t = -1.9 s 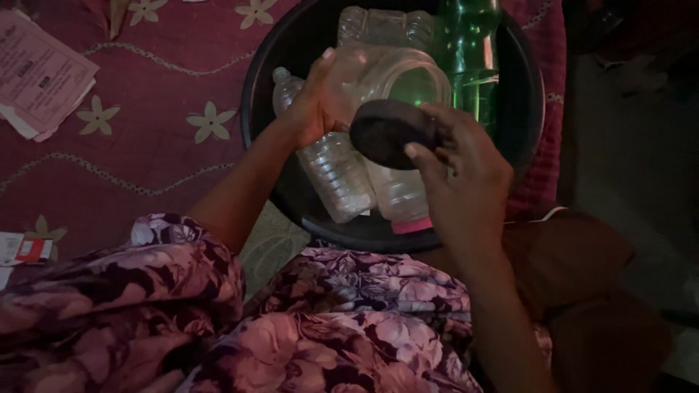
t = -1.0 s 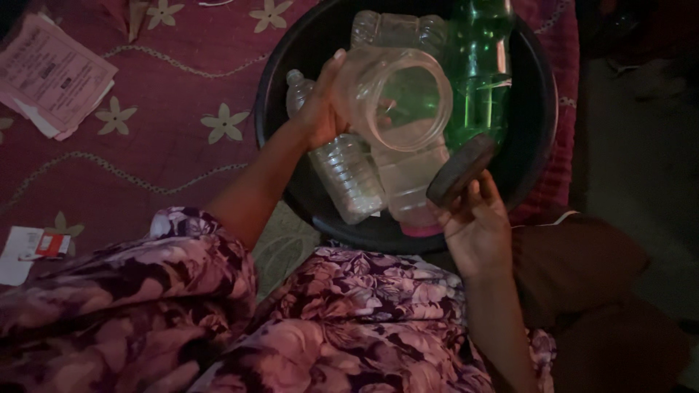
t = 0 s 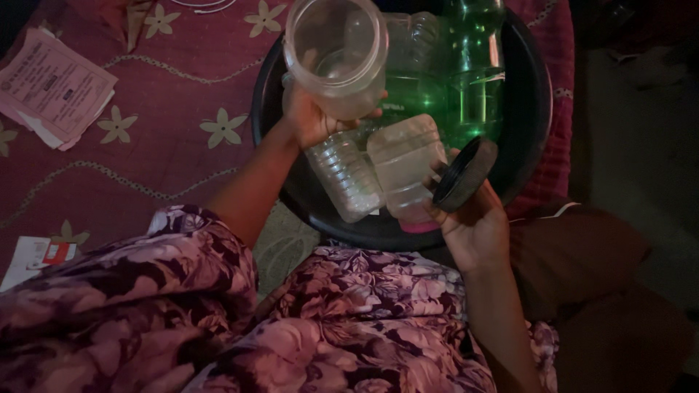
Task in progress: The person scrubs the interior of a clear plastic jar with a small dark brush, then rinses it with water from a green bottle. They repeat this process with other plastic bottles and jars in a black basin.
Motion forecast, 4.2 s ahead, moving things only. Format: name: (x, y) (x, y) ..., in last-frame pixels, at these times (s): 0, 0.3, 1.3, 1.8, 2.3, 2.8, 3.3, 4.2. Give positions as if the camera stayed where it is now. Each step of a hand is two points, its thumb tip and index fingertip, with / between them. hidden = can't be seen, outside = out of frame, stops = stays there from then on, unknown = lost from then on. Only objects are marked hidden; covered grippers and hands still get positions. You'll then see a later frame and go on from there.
clear wide-mouth plastic jar: (337, 57) (359, 84) (390, 79) (391, 92) (393, 89) (382, 91) (383, 93) (339, 62)
dark round jar lid: (465, 174) (468, 181) (434, 160) (419, 187) (415, 184) (409, 187) (390, 190) (403, 187)
left hand: (302, 52)/(366, 65) (311, 55)/(370, 65) (317, 76)/(357, 65) (300, 65)/(366, 71) (332, 99)/(341, 54) (309, 70)/(348, 59) (310, 76)/(349, 61) (304, 54)/(359, 58)
right hand: (480, 175)/(455, 154) (486, 177)/(455, 154) (417, 192)/(424, 120) (400, 217)/(403, 143) (391, 199)/(404, 146) (386, 218)/(411, 134) (366, 216)/(377, 145) (374, 215)/(385, 151)

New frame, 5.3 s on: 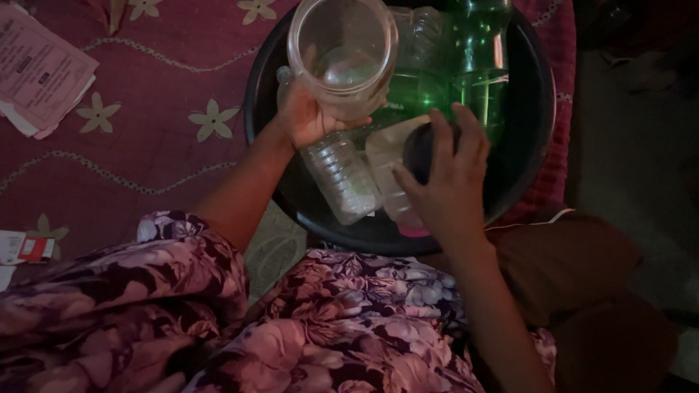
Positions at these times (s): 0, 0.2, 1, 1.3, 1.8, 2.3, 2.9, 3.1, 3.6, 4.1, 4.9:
clear wide-mouth plastic jar: (344, 59) (345, 58) (387, 58) (394, 65) (409, 70) (416, 72) (389, 85) (406, 76) (412, 74) (406, 75) (395, 69)
dark round jar lid: (430, 153) (422, 157) (425, 173) stops
left hand: (308, 49)/(365, 60) (307, 49)/(365, 58) (285, 29)/(350, 1) (292, 42)/outside (286, 19)/(365, 28) (296, 24)/(358, 11) (313, 39)/(368, 24) (313, 35)/(352, 15) (297, 32)/(355, 20) (302, 37)/(355, 23) (288, 38)/(355, 29)
right hand: (397, 172)/(437, 115) (388, 173)/(428, 112) (403, 147)/(438, 95) (439, 149)/(460, 101) (457, 151)/(455, 133) (433, 149)/(431, 137) (380, 175)/(386, 158) (405, 171)/(415, 153) (438, 157)/(429, 135) (408, 149)/(424, 128) (426, 153)/(413, 129)

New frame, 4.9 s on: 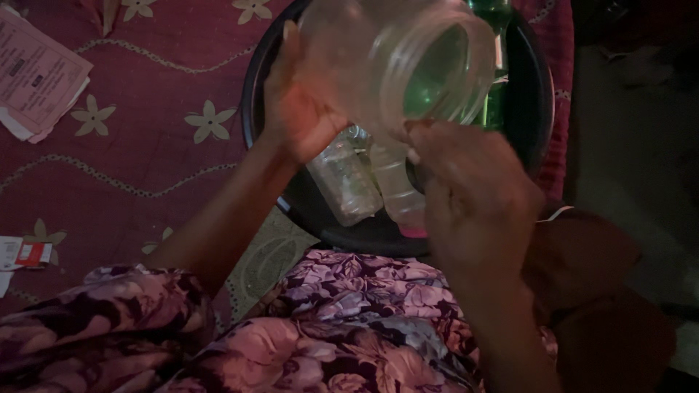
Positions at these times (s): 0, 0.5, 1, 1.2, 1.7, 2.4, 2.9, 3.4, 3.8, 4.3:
clear wide-mouth plastic jar: (393, 61) (398, 73) (406, 68) (409, 61) (418, 71) (423, 81) (415, 78) (413, 78) (417, 79) (426, 86)
left hand: (281, 31)/(352, 19) (328, 49)/(384, 38) (316, 34)/(371, 25) (303, 27)/(365, 11) (291, 38)/(354, 26) (313, 45)/(376, 34) (334, 53)/(395, 61) (339, 58)/(393, 66) (336, 53)/(385, 66) (341, 62)/(376, 58)
right hand: (426, 150)/(412, 126) (402, 154)/(437, 111) (412, 150)/(441, 120) (416, 146)/(444, 110) (411, 167)/(410, 156) (439, 170)/(425, 145) (424, 160)/(483, 112) (407, 169)/(494, 113) (409, 169)/(507, 112) (414, 167)/(479, 104)

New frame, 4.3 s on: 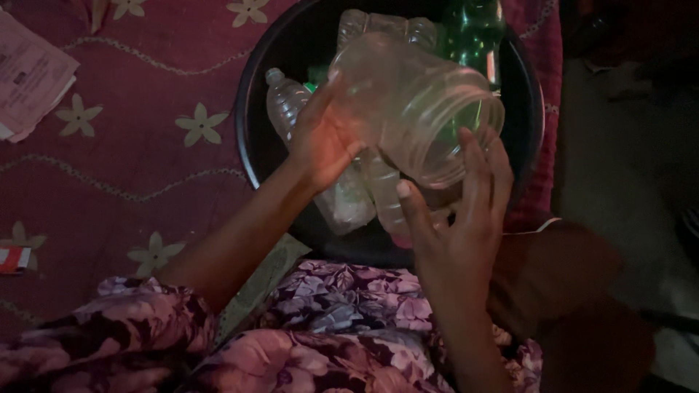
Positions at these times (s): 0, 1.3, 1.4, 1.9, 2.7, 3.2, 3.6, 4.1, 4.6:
clear wide-mouth plastic jar: (413, 107) (417, 108) (423, 113) (409, 107) (411, 102) (402, 101) (400, 90) (425, 89) (433, 95)
left hand: (331, 81)/(364, 76) (338, 64)/(389, 53) (333, 71)/(380, 59) (319, 75)/(361, 59) (308, 53)/(366, 50) (307, 52)/(372, 51) (291, 49)/(351, 33) (319, 60)/(351, 34) (330, 56)/(371, 27)
right hand: (402, 186)/(463, 128) (417, 197)/(456, 154) (412, 196)/(456, 150) (416, 191)/(478, 142) (422, 163)/(496, 91) (363, 172)/(479, 77) (428, 171)/(468, 136) (467, 163)/(454, 166) (487, 165)/(468, 160)

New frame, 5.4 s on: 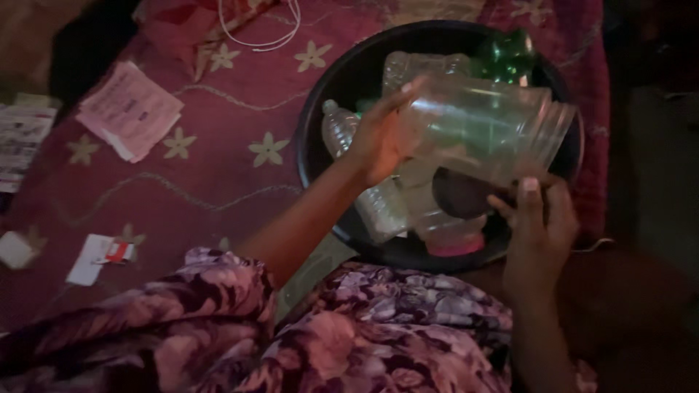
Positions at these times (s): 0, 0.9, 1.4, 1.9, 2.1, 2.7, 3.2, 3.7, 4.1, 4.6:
clear wide-mouth plastic jar: (486, 129) (434, 98) (440, 90) (459, 105) (462, 97) (466, 96) (470, 106) (466, 108) (468, 110) (466, 101)
left hand: (403, 89)/(424, 75) (367, 86)/(419, 94) (380, 92)/(431, 103) (392, 92)/(458, 101) (394, 92)/(452, 101) (396, 88)/(454, 96) (398, 88)/(462, 99) (396, 89)/(460, 102) (397, 90)/(459, 98) (389, 87)/(452, 95)
right hand: (532, 180)/(520, 178) (492, 210)/(545, 172) (497, 209)/(544, 171) (504, 212)/(545, 178) (507, 213)/(547, 179) (510, 214)/(543, 181) stops

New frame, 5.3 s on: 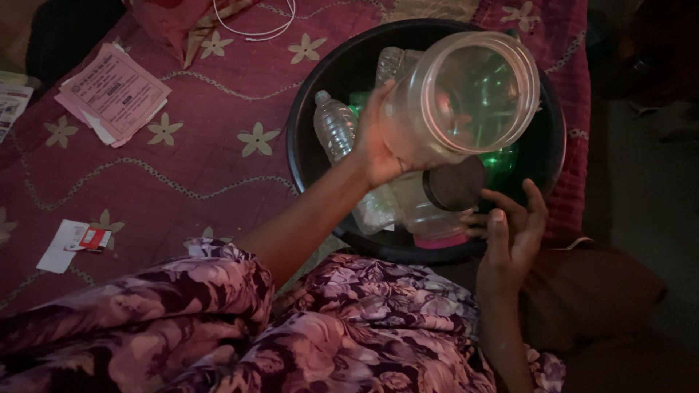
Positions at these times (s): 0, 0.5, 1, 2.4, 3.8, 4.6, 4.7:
clear wide-mouth plastic jar: (461, 100) (454, 102) (454, 110) (469, 118) (475, 118) (463, 113) (471, 114)
left hand: (384, 76)/(446, 88) (378, 70)/(423, 83) (368, 68)/(424, 66) (392, 94)/(420, 79) (396, 92)/(429, 88) (388, 82)/(439, 82) (393, 84)/(448, 88)
right hand: (499, 211)/(527, 182) (475, 189)/(505, 129) (501, 164)/(517, 152) (500, 157)/(525, 161) (488, 172)/(519, 165) (450, 180)/(565, 99) (440, 185)/(561, 99)

